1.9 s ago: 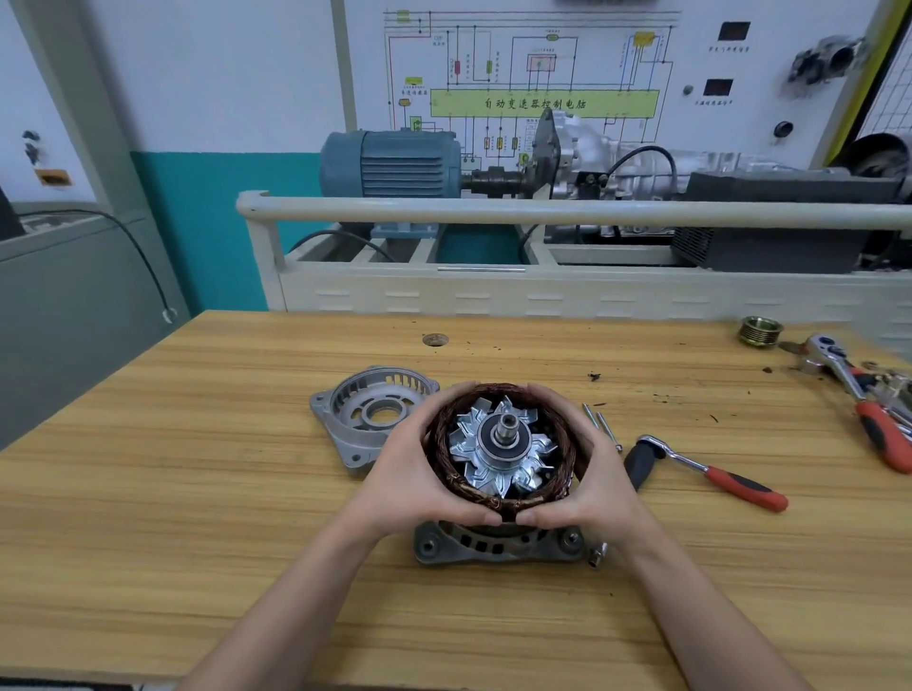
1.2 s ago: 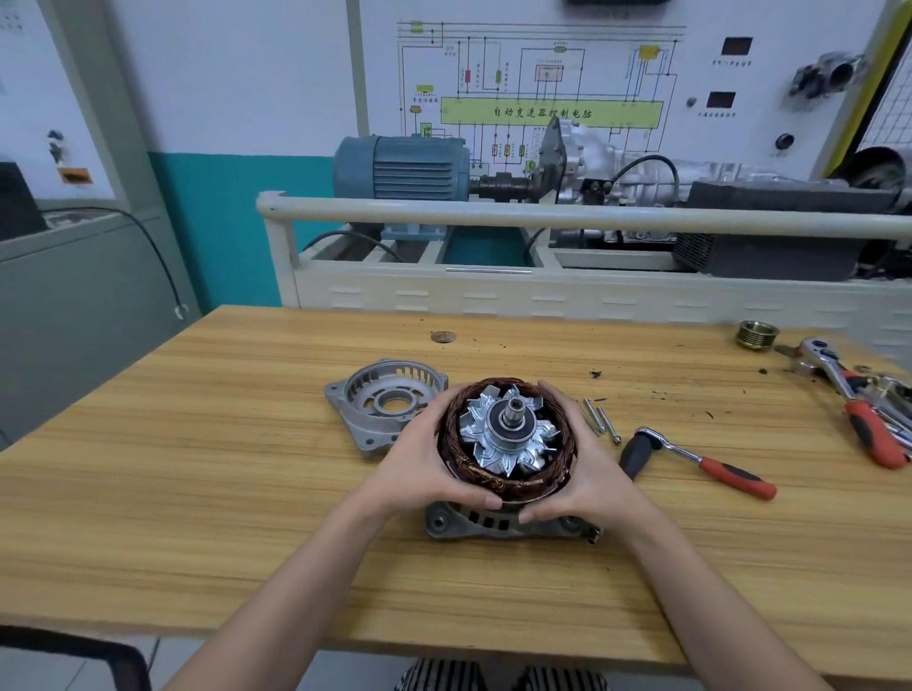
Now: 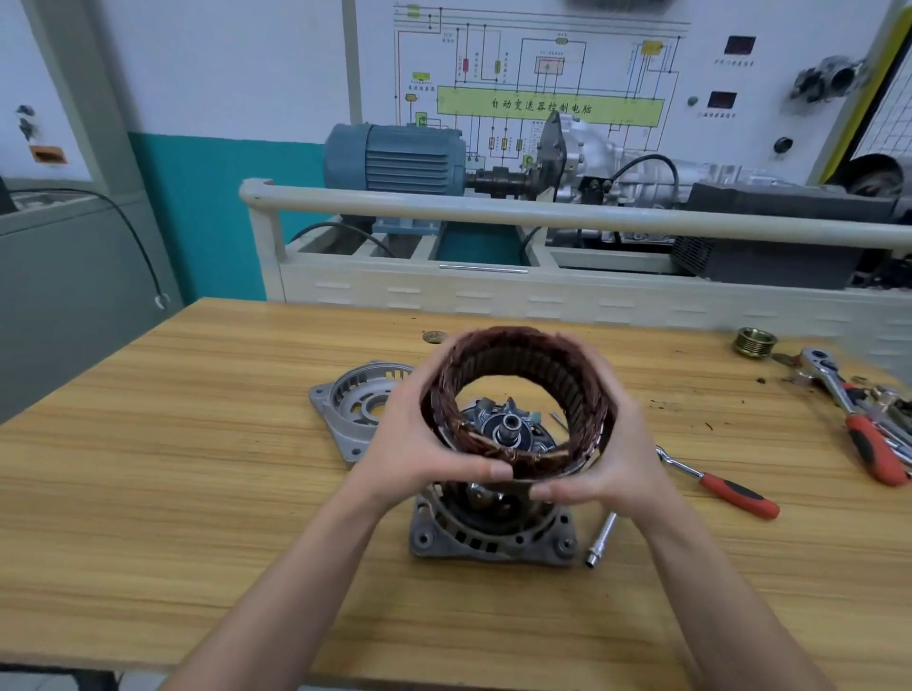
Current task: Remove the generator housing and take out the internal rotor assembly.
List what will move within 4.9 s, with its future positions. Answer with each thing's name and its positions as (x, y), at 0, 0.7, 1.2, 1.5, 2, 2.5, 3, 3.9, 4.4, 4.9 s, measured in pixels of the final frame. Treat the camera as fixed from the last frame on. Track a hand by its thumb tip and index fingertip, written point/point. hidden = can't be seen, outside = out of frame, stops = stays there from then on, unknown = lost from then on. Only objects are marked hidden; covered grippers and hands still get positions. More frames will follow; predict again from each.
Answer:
copper-wound stator ring: (516, 405) (357, 390) (328, 447) (357, 440) (368, 444) (366, 449) (382, 457) (398, 489) (408, 491) (401, 488)
rotor assembly with aluminum end housing: (496, 492) (496, 492) (496, 492) (496, 492) (497, 481) (503, 483) (567, 464) (572, 468) stops
left hand: (517, 456)/(482, 346) (343, 482)/(333, 311) (311, 501)/(326, 398) (325, 467)/(352, 403) (324, 472)/(371, 407) (331, 470)/(364, 421) (372, 481)/(367, 429) (424, 556)/(373, 437) (434, 527)/(378, 401) (587, 512)/(563, 379)
right hand: (519, 466)/(546, 341) (379, 444)/(389, 335) (304, 476)/(374, 343) (405, 385)/(445, 323) (454, 459)/(483, 401) (470, 463)/(494, 393) (539, 441)/(567, 380) (382, 567)/(418, 437) (463, 515)/(481, 423) (565, 498)/(576, 398)

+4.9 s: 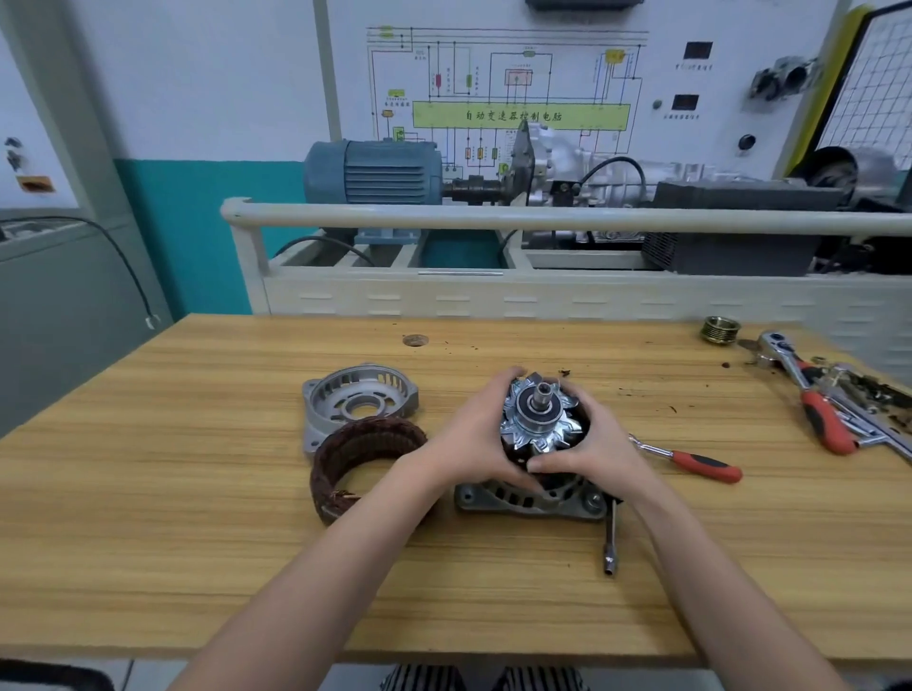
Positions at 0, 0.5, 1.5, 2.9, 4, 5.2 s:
rotor assembly with aluminum end housing: (536, 446) (514, 450) (514, 447) (517, 455) (533, 431) (512, 465)
left hand: (547, 491)/(524, 370) (522, 474)/(506, 375) (517, 479)/(494, 387) (497, 514)/(493, 386) (500, 424)/(486, 381) (495, 516)/(495, 386)
right hand: (524, 478)/(537, 387) (497, 473)/(520, 385) (517, 489)/(529, 394) (498, 473)/(517, 376) (521, 418)/(554, 371) (490, 502)/(525, 373)

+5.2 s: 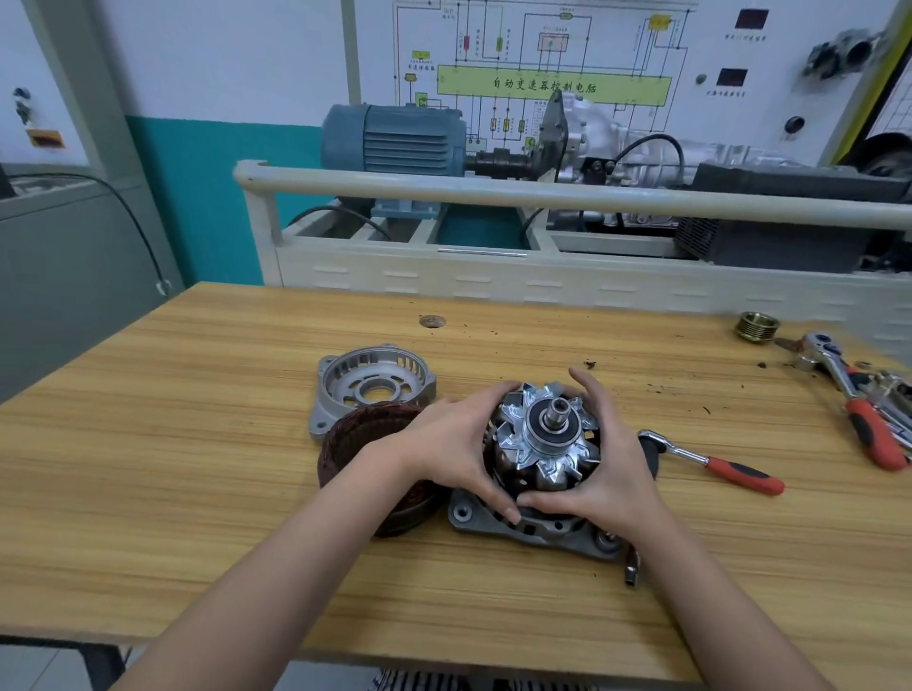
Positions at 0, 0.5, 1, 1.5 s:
left hand: (519, 517)/(523, 377) (520, 521)/(524, 379) (522, 505)/(519, 378) (523, 489)/(509, 365)
right hand: (518, 505)/(560, 366) (522, 501)/(560, 372) (515, 485)/(552, 366) (521, 482)/(563, 369)

